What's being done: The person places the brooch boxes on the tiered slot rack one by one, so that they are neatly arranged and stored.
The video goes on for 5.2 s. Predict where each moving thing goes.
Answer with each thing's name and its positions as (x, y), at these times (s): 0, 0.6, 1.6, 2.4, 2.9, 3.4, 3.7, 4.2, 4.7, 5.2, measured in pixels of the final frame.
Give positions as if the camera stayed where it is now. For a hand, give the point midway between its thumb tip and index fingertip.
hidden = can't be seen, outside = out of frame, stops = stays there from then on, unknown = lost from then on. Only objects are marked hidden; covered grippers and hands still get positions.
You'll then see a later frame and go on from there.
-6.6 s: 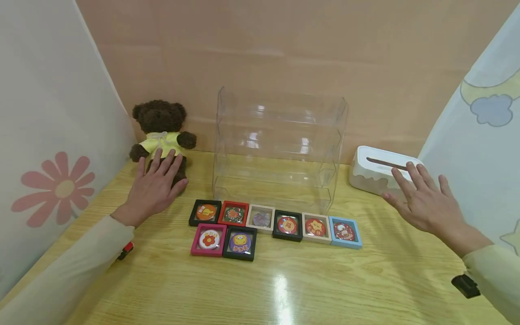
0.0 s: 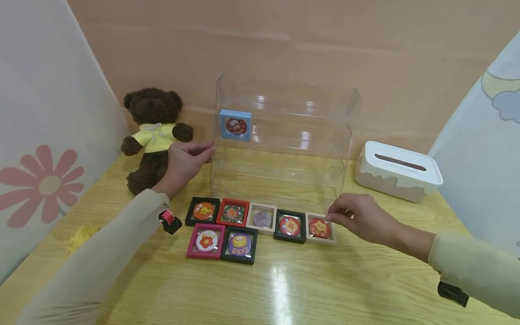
beige box with red star brooch: (320, 228) (320, 228) (322, 229) (326, 229) (329, 227) (334, 225) (338, 213) (340, 202) (333, 177) (317, 155)
right hand: (335, 222) (343, 236) (338, 230) (343, 234) (350, 228) (356, 225) (364, 218) (367, 207) (361, 181) (343, 157)

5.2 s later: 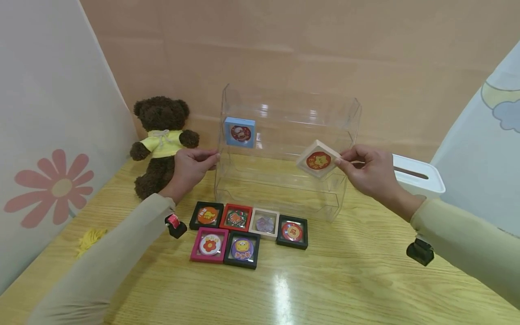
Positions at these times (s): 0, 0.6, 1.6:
beige box with red star brooch: (318, 160) (298, 143) (277, 127)
right hand: (344, 163) (322, 144) (297, 124)

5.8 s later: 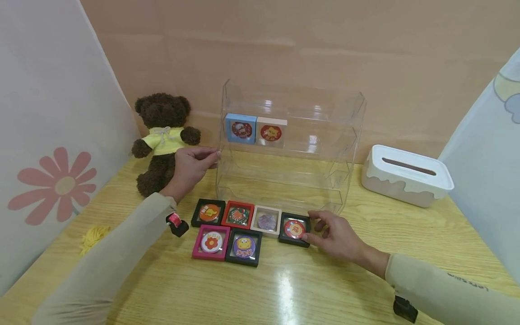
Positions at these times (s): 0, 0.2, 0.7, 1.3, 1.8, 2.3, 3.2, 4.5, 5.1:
black box with red and yellow brooch: (295, 229) (295, 229) (295, 229) (299, 230) (302, 229) (306, 226) (310, 216) (312, 167) (310, 144)
right hand: (310, 229) (309, 228) (308, 230) (311, 234) (317, 230) (324, 227) (331, 216) (335, 164) (332, 139)

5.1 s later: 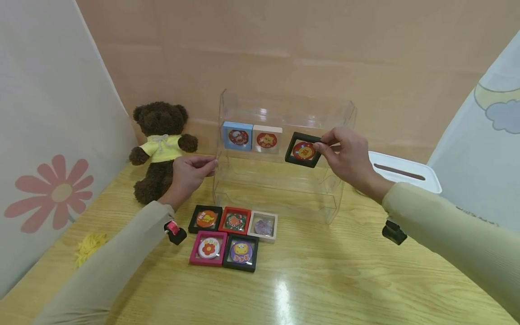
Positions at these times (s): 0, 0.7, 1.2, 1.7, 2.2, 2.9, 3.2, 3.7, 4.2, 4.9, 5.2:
black box with red and yellow brooch: (304, 150) (300, 131) (298, 134) (298, 138) stops
right hand: (325, 145) (319, 124) (315, 127) (314, 133) (314, 136) (314, 138) (319, 135) (327, 147) (309, 193) (290, 228) (284, 231)

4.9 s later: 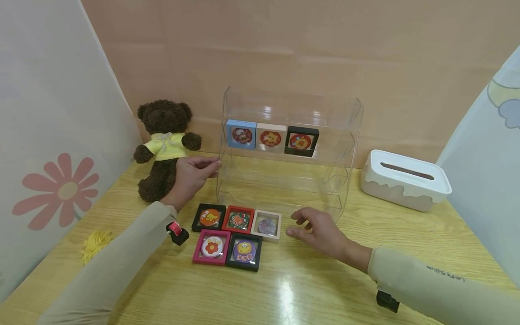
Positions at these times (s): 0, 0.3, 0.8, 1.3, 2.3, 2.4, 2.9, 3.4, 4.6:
beige box with purple brooch: (266, 225) (266, 225) (267, 224) (266, 225) (267, 226) (268, 227) (268, 226) (269, 227) (304, 195)
right hand: (294, 228) (287, 230) (283, 228) (281, 228) (282, 230) (282, 230) (283, 227) (285, 223) (320, 187)

